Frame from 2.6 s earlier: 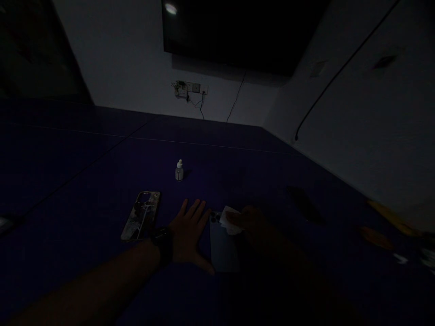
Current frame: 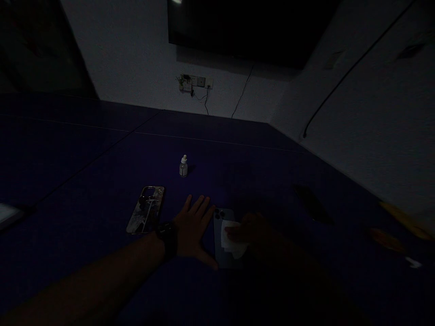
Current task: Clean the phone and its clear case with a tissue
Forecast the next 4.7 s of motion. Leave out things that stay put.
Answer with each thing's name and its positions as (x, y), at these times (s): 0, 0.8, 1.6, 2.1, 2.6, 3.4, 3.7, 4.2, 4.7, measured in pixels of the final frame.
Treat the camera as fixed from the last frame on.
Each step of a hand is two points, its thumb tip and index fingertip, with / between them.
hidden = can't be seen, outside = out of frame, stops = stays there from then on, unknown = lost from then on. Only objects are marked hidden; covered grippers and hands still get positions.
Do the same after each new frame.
white tissue: (232, 238) (221, 247) (224, 249) (229, 253) (237, 247) (240, 247) (238, 246) (224, 256) hidden
right hand: (244, 241)/(225, 236) (237, 256)/(217, 242) (233, 255)/(217, 245) (231, 251)/(217, 242) (244, 251)/(229, 244) (245, 245)/(232, 237) (244, 244)/(229, 236) (236, 265)/(216, 253) unknown

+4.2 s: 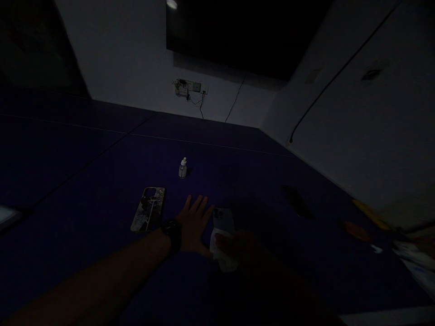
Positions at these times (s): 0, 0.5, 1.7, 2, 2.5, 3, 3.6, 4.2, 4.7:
clear patterned phone case: (149, 209) (149, 209) (149, 209) (149, 209) (149, 209) (149, 209) (149, 209) (149, 209) (183, 217)
white tissue: (223, 250) hidden (232, 244) (231, 259) (223, 258) (222, 224) (229, 278) (244, 202) (248, 203)
left hand: (216, 256)/(214, 208) (218, 257)/(213, 208) (218, 267)/(221, 205) (216, 268)/(221, 203) (214, 265)/(219, 202) (216, 267)/(219, 201) (214, 266)/(219, 203) (200, 231)/(189, 196) unknown

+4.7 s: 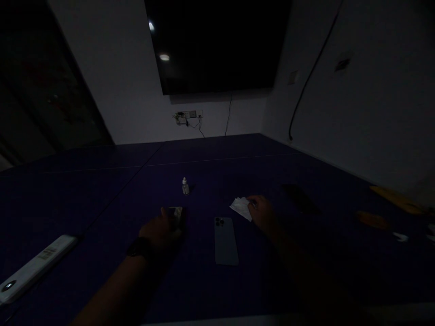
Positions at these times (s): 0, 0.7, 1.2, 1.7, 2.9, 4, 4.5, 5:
blue smartphone: (226, 241) (227, 240) (228, 239) (221, 228) (215, 234) (214, 222) (212, 224) (222, 214)
clear patterned phone case: (187, 227) (226, 231) (228, 238) (221, 228) (215, 235) (214, 222) (212, 223) (222, 214)
right hand: (250, 204)/(245, 201) (233, 216)/(230, 217) (224, 223)/(229, 223) (220, 213)/(220, 204) (223, 250)/(213, 247) unknown

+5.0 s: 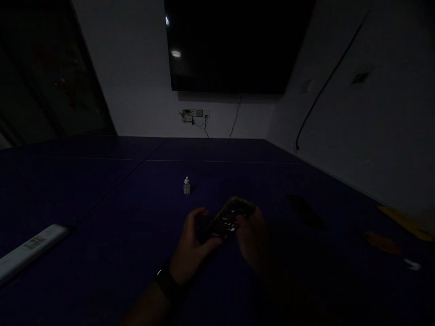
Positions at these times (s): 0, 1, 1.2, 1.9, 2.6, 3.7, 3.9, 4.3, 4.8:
blue smartphone: (226, 221) (213, 231) (215, 231) (213, 236) (218, 238) (214, 226) (213, 223) (210, 222) (210, 208)
clear patterned phone case: (226, 221) (213, 231) (215, 231) (213, 236) (218, 238) (214, 226) (213, 223) (210, 222) (210, 208)
left hand: (221, 239)/(206, 213) (215, 241)/(217, 219) (212, 236)/(219, 228) (207, 242)/(215, 232) (215, 246)/(221, 228) (206, 234)/(202, 209) (189, 224)/(194, 217) (190, 219)/(195, 212) (208, 214)/(209, 215)
right hand: (236, 213)/(237, 205) (215, 232)/(212, 229) (214, 239)/(211, 223) (217, 245)/(218, 221) (221, 239)/(215, 229) (233, 228)/(224, 224) (237, 221)/(229, 219) (224, 229)/(220, 227) (223, 220)/(216, 216)

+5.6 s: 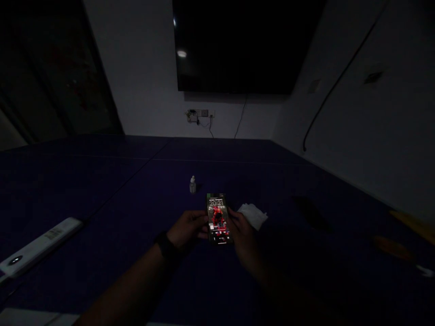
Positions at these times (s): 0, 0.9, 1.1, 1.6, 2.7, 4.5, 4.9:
blue smartphone: (218, 218) (209, 228) (208, 229) (210, 230) (210, 230) (210, 218) (209, 214)
clear patterned phone case: (218, 218) (209, 228) (208, 229) (210, 230) (210, 230) (210, 218) (209, 214)
white tissue: (253, 216) (253, 216) (253, 216) (251, 215) (208, 189) stops
left hand: (213, 219)/(216, 220) (198, 224)/(201, 232) (197, 228)/(201, 229) (191, 216)/(196, 212) (193, 221)/(195, 208) (202, 248)/(197, 203) (203, 242)/(197, 202)
right hand: (227, 217)/(226, 210) (217, 226)/(216, 221) (216, 229)/(215, 223) (251, 211)/(254, 207) (213, 223)/(216, 206) (219, 210)/(216, 198) (220, 206)/(208, 211)

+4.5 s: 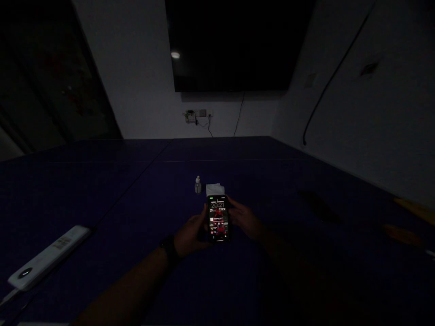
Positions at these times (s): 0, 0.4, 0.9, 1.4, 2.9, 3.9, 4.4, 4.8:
blue smartphone: (218, 218) (218, 214) (214, 216) (215, 218) (211, 215) (211, 239) (214, 241) (218, 243)
clear patterned phone case: (218, 218) (218, 214) (214, 216) (215, 218) (211, 215) (211, 239) (214, 241) (218, 243)
left hand: (213, 249)/(205, 204) (214, 243)/(205, 203) (216, 258)/(210, 200) (218, 255)/(211, 200) (223, 241)/(208, 203) (208, 241)/(210, 244) (210, 248)/(213, 248) (218, 257)/(218, 258)
right hand: (228, 209)/(223, 197) (228, 205)/(217, 211) (219, 209)/(211, 208) (221, 206)/(215, 206) (214, 207)/(208, 203) (214, 240)/(211, 244) (219, 246)/(213, 249) (228, 255)/(222, 257)

